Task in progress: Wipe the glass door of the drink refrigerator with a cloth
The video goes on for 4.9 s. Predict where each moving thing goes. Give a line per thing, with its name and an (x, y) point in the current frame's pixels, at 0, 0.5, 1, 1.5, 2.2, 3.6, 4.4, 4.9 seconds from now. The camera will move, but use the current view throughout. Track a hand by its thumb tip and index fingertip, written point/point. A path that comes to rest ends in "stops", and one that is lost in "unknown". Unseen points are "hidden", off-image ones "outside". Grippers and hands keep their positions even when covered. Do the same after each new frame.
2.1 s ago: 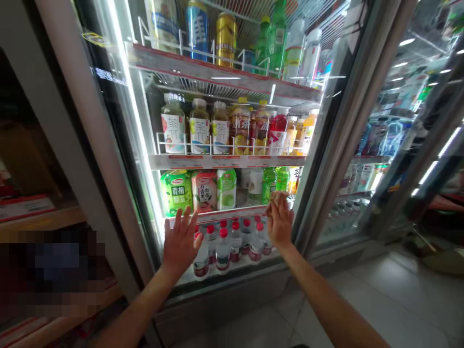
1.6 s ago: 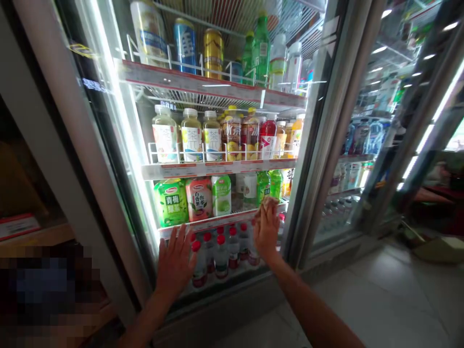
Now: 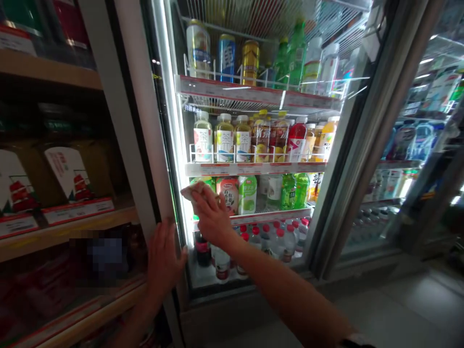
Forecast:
small pale cleaning cloth: (191, 192) (220, 206) (258, 189) (321, 179) (339, 173) (294, 169) (260, 175) (241, 184)
left hand: (184, 246)/(174, 225) (205, 222)/(199, 201) (218, 214)/(216, 192) (220, 214)/(217, 194) (221, 214)/(218, 196) (217, 198)/(215, 177) (218, 200)/(214, 179) (211, 201)/(205, 179)
right hand: (204, 226)/(190, 210) (230, 220)/(218, 207) (263, 207)/(254, 190) (301, 200)/(303, 183) (317, 189)/(321, 173) (296, 184)/(297, 167) (270, 191)/(263, 174) (256, 196)/(244, 182)

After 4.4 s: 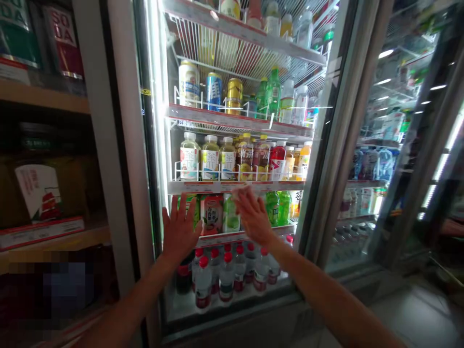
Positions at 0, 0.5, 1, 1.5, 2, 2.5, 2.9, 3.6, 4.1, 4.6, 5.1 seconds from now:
small pale cleaning cloth: (241, 193) (223, 202) (196, 200) (182, 200) (182, 185) (176, 184) (182, 174) (197, 161) (207, 152) (209, 150) (211, 147)
left hand: (200, 219)/(196, 197) (193, 219)/(187, 197) (212, 214)/(215, 196) (185, 205)/(186, 189) (201, 199)/(200, 184) (192, 190)/(188, 169) (201, 190)/(198, 170) (210, 188)/(216, 171) (213, 177)/(217, 156) (213, 192)/(224, 175) (214, 182)/(224, 164)
right hand: (251, 209)/(245, 193) (238, 215)/(226, 201) unknown

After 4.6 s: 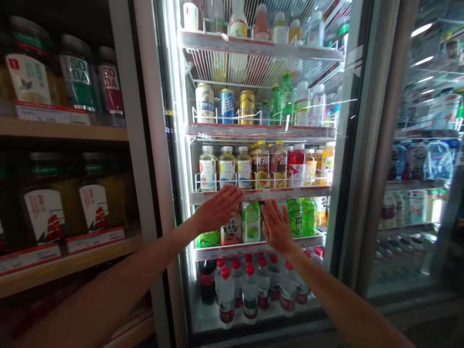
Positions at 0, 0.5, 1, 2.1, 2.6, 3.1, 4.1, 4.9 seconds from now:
small pale cleaning cloth: (225, 161) (226, 158) (228, 156) (246, 164) (248, 182) (251, 199) (207, 169) (228, 188)
left hand: (230, 201)/(240, 184) (231, 192)/(239, 174) (238, 183)/(243, 164) (244, 189)/(256, 173) (241, 192)/(251, 176) (241, 206)/(257, 195) (220, 199)/(225, 180) (224, 204)/(221, 181)

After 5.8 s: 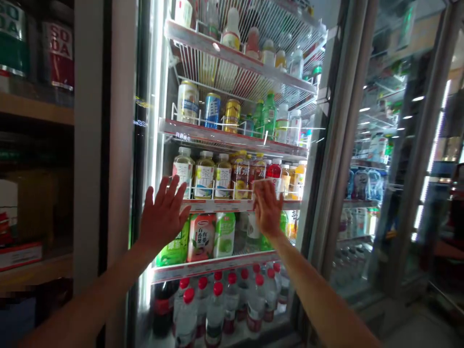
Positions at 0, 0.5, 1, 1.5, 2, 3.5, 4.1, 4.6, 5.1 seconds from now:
small pale cleaning cloth: (262, 188) (294, 189) (310, 203) (295, 203) (281, 210) (265, 228) (266, 229) (260, 239) (302, 234)
left hand: (189, 206)/(187, 184) (190, 207)/(187, 184) (190, 208)/(186, 186) (190, 212)/(186, 190) (193, 228)/(189, 207) (198, 253)/(195, 229) (200, 257)/(195, 232) (199, 260)/(195, 237) (199, 263)/(198, 242)
right hand: (257, 203)/(256, 186) (281, 199)/(283, 184) (288, 208)/(294, 192) (278, 216)/(283, 199) (269, 225)/(273, 208) (259, 244)/(256, 228) (259, 244)/(262, 225) (262, 254)/(256, 239) (283, 247)/(287, 230)

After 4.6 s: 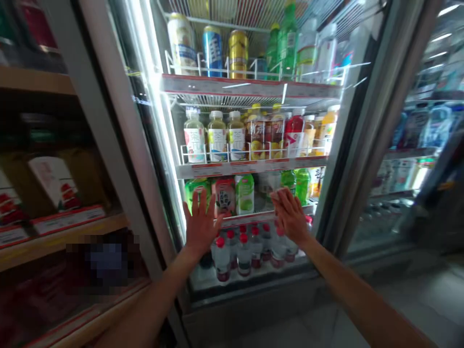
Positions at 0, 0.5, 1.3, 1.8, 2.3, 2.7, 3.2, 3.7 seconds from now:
small pale cleaning cloth: (279, 195) (326, 188) (316, 196) (306, 204) (279, 215) (283, 217) (249, 215) (276, 197)
left hand: (223, 214)/(216, 195) (223, 216)/(219, 199) (222, 224)/(221, 209) (223, 241)/(222, 222) (221, 244)/(221, 225) (221, 245)/(222, 227) (218, 247)/(221, 229) (214, 232)/(211, 213)
right hand: (282, 209)/(275, 195) (304, 201)/(308, 185) (298, 207)/(303, 192) (290, 217)/(295, 200) (278, 230)/(276, 213) (279, 232)/(278, 215) (259, 229)/(247, 217) (274, 210)/(266, 195)

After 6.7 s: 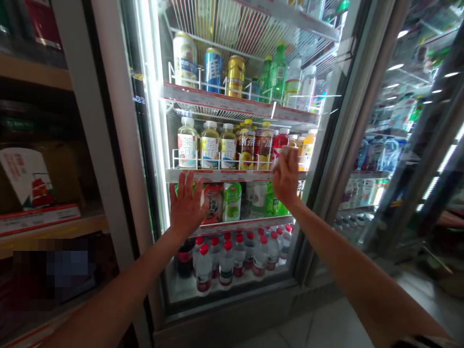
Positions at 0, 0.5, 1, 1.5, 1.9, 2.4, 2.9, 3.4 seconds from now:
small pale cleaning cloth: (286, 156) (245, 179) (244, 173) (263, 131) (276, 140) (231, 167) (215, 152) (290, 119)
left hand: (207, 199)/(204, 177) (208, 200)/(204, 178) (204, 198)/(202, 176) (199, 182)/(192, 157) (198, 183)/(192, 158) unknown
right hand: (275, 176)/(276, 156) (254, 191)/(247, 177) (247, 182)/(238, 167) (250, 164)/(247, 142) (259, 167)/(260, 146) (245, 175)/(237, 160) (228, 163)/(213, 150) (275, 137)/(277, 115)

